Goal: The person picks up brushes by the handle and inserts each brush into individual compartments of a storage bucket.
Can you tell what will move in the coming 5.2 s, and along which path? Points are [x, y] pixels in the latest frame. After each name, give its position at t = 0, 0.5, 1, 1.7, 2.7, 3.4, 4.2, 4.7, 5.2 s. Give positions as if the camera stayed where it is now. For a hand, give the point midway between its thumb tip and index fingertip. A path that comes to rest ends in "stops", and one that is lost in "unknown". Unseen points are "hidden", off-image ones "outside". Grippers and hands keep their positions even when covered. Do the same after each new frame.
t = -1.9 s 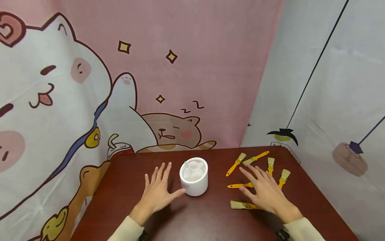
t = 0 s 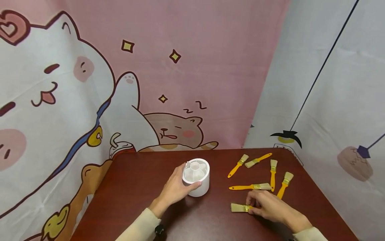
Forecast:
yellow-handled paintbrush: [248, 209] [243, 207] [235, 198] [230, 183] [209, 166] [199, 166] [198, 176] [197, 179] [195, 179]
right hand: [252, 211] [247, 210] [240, 200] [234, 186] [213, 167] [204, 165] [203, 177] [201, 181] [201, 181]

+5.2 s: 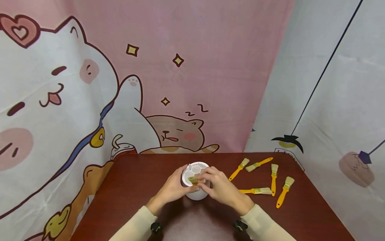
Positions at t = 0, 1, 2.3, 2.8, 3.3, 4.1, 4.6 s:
right hand: [201, 183] [218, 172] [232, 167] [236, 166] [238, 166] [244, 165] [247, 165]

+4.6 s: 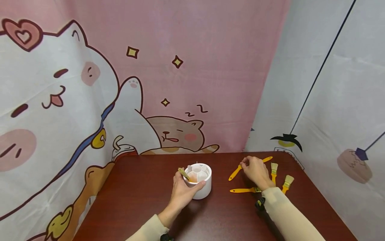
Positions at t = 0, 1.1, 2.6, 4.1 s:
yellow-handled paintbrush: [239, 169] [241, 171] [239, 168] [232, 163]
right hand: [247, 165] [243, 168] [243, 168] [236, 165]

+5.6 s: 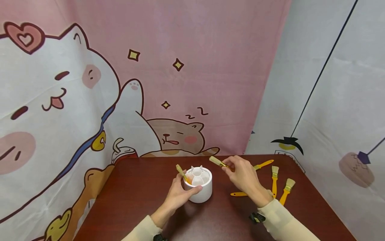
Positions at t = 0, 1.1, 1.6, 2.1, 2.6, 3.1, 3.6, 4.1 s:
yellow-handled paintbrush: [224, 165] [214, 164] [209, 165] [205, 167] [203, 168] [200, 168] [200, 172] [199, 175]
right hand: [228, 167] [217, 165] [213, 166] [208, 167] [206, 167] [205, 168] [205, 173] [203, 178]

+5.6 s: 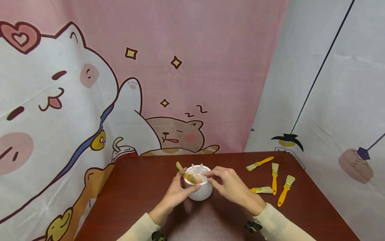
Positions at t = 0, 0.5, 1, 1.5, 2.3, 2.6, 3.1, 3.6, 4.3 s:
yellow-handled paintbrush: [252, 190] [252, 190] [252, 190] [249, 191] [245, 188] stops
right hand: [211, 179] [224, 179] [236, 181] [248, 190] [244, 194] [246, 193] [250, 187] [250, 186] [246, 184]

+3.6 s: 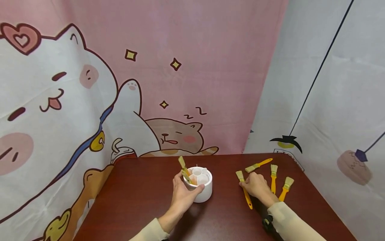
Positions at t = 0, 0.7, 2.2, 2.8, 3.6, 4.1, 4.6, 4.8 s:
yellow-handled paintbrush: [244, 189] [244, 188] [235, 178] [231, 176] [225, 175] [218, 175] [213, 174] [210, 173]
right hand: [249, 188] [245, 185] [236, 178] [233, 177] [228, 176] [221, 176] [216, 174] [213, 173]

